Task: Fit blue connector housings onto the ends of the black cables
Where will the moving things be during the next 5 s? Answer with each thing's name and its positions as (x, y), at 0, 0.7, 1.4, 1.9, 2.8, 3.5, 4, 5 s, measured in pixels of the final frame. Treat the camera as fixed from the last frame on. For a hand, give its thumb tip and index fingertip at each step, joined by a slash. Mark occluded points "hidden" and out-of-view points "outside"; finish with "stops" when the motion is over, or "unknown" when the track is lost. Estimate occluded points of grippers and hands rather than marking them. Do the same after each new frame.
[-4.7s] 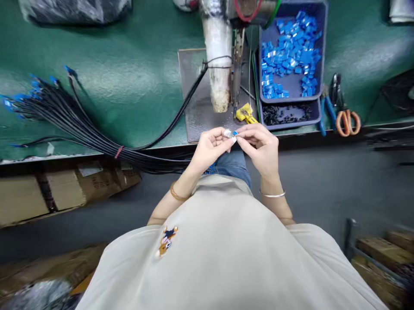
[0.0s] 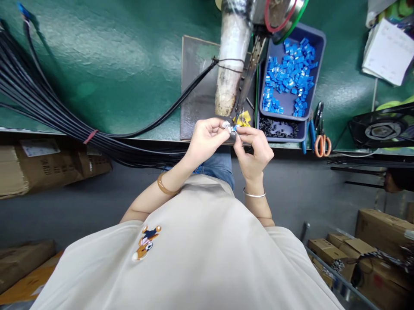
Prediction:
black cable: (225, 130) (224, 128) (224, 127) (225, 128) (225, 128) (224, 129) (226, 147) (202, 170)
blue connector housing: (234, 128) (235, 126) (235, 126) (235, 127) (236, 127) (234, 129) (238, 147) (214, 172)
thin silver solder wire: hidden hidden hidden hidden hidden hidden (281, 137) (254, 117)
left hand: (234, 133)/(230, 135) (240, 127)/(230, 132) (236, 131)/(232, 131) (234, 131)/(230, 133) (234, 132)/(232, 132) (232, 132)/(228, 134) (232, 149)/(230, 153) (208, 174)/(208, 172)
right hand: (238, 138)/(237, 142) (238, 136)/(236, 139) (238, 135)/(236, 139) (238, 136)/(237, 141) (238, 134)/(234, 137) (237, 138)/(235, 142) (296, 153)/(287, 148) (244, 137)/(254, 148)

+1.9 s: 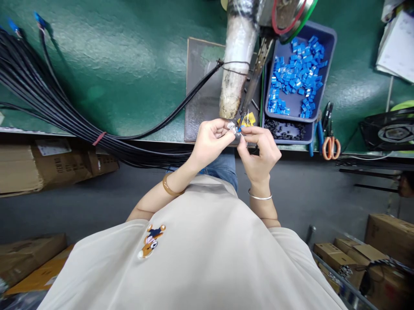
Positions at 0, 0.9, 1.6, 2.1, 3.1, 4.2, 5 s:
black cable: (229, 130) (229, 130) (228, 131) (230, 149) (205, 173) (230, 131) (230, 130)
blue connector housing: (239, 129) (240, 129) (239, 131) (242, 150) (218, 175) (242, 131) (242, 129)
thin silver solder wire: hidden hidden hidden (287, 141) (259, 120) (245, 138) (244, 135)
left hand: (239, 134)/(234, 135) (239, 134)/(237, 134) (236, 135)/(233, 136) (237, 152)/(234, 155) (212, 177)/(211, 174) (242, 133)/(232, 137) (239, 132)/(235, 133)
right hand: (243, 138)/(242, 144) (242, 137)/(239, 140) (241, 140)/(240, 144) (303, 158)/(293, 153) (249, 140)/(258, 151) (246, 142)/(245, 146) (246, 141)/(245, 146)

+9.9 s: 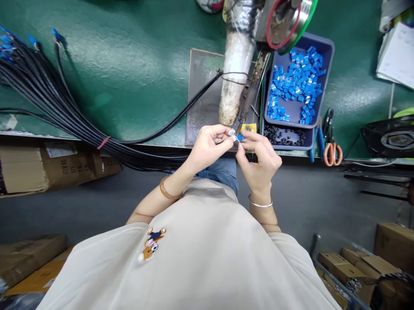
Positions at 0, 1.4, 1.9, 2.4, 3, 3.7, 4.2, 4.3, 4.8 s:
black cable: (229, 137) hidden (225, 159) (224, 157) (220, 161) (219, 158) (221, 145) (221, 144) (221, 139)
blue connector housing: (240, 137) hidden (233, 154) (239, 153) (238, 152) (239, 151) (238, 141) (239, 140) (241, 133)
thin silver solder wire: hidden hidden (238, 150) hidden hidden hidden (240, 147) (241, 146) (242, 140)

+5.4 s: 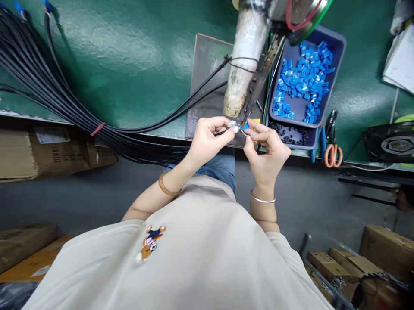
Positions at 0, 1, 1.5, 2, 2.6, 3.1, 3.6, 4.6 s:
black cable: (224, 131) (224, 134) (224, 134) (224, 135) (224, 139) (219, 143) (221, 140) (223, 135)
blue connector housing: (246, 127) (245, 128) (245, 128) (245, 129) (244, 135) (242, 143) (242, 137) (243, 133)
left hand: (246, 132)/(237, 136) (241, 133)/(236, 138) (240, 133)/(236, 137) (238, 133)/(234, 138) (238, 139)/(234, 144) (235, 143)/(232, 144) (234, 141)/(228, 141) (236, 135)/(229, 135)

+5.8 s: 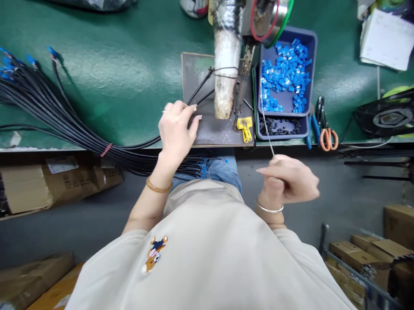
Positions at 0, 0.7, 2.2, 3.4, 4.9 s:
black cable: (155, 141) (181, 126) (221, 150) (226, 152) (226, 156)
thin silver solder wire: (268, 134) (276, 137) (253, 118) (252, 110) (254, 111)
left hand: (203, 117)/(199, 115) (198, 117)/(190, 113) (234, 148)/(227, 148) (241, 153)/(231, 153) (239, 161)/(235, 162)
right hand: (266, 175)/(249, 168) (276, 160)/(265, 159) (236, 150)/(233, 155) (240, 151)/(237, 151) (240, 158)/(239, 157)

